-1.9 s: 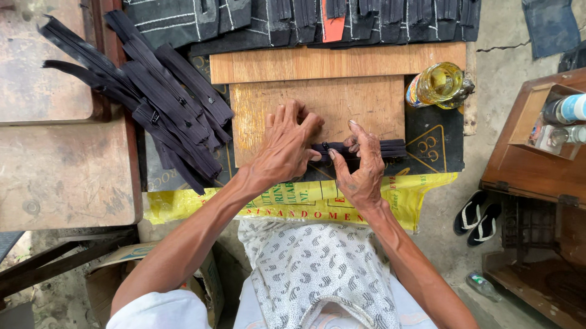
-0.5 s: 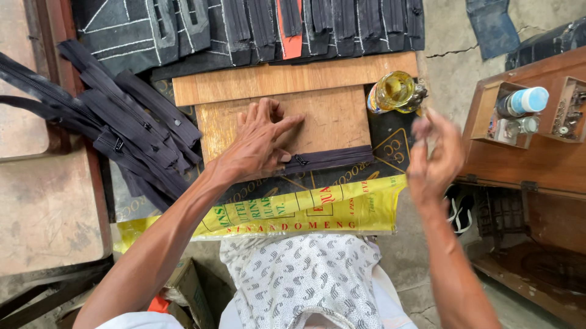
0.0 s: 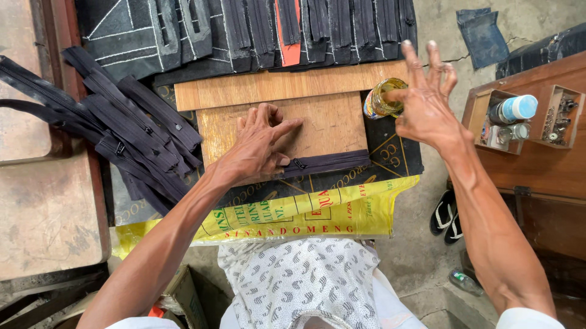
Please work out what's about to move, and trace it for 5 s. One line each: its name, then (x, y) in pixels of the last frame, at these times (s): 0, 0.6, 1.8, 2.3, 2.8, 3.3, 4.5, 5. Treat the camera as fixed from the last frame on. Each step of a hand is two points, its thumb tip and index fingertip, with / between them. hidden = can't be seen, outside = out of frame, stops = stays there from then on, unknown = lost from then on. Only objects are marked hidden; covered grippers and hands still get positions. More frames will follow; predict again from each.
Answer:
right hand: (408, 122)/(387, 106) (421, 128)/(407, 109) (355, 214)/(360, 162) (331, 216)/(324, 167) (316, 216)/(298, 172) (310, 216)/(290, 173) (326, 212)/(313, 170) (316, 213)/(304, 171)

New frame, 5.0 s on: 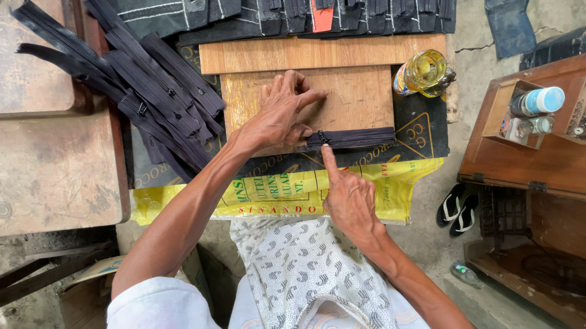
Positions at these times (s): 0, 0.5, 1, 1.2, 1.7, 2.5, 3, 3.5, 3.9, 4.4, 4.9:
right hand: (338, 189)/(330, 145) (328, 195)/(321, 146) (323, 194)/(314, 142) (320, 200)/(315, 146) (322, 194)/(315, 142) (458, 114)/(438, 94) (446, 115)/(429, 115) (402, 156)/(392, 137) (405, 161)/(395, 134) (395, 168)/(381, 141) (384, 171)/(370, 145)

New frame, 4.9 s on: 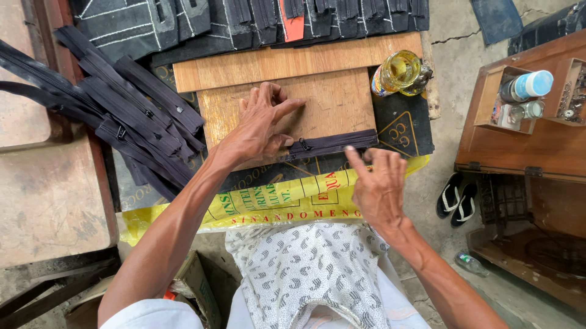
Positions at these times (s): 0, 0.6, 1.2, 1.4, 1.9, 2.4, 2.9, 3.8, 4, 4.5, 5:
left hand: (287, 149)/(301, 103) (293, 152)/(301, 104) (291, 152)/(301, 104) (290, 152)/(300, 104) (290, 153)/(301, 104) (289, 150)/(300, 105) (290, 152)/(300, 105) (283, 147)/(299, 112) (282, 147)/(297, 126) (285, 152)/(289, 146) (291, 149)/(292, 138)
right hand: (370, 172)/(354, 148) (440, 94)/(417, 88) (373, 169)/(369, 140) (349, 194)/(364, 146) (325, 207)/(320, 153) (324, 200)/(311, 152) (311, 208)/(294, 158) (312, 206)/(293, 156) (306, 214)/(295, 159) (332, 162)/(325, 119) (321, 147)/(321, 100)

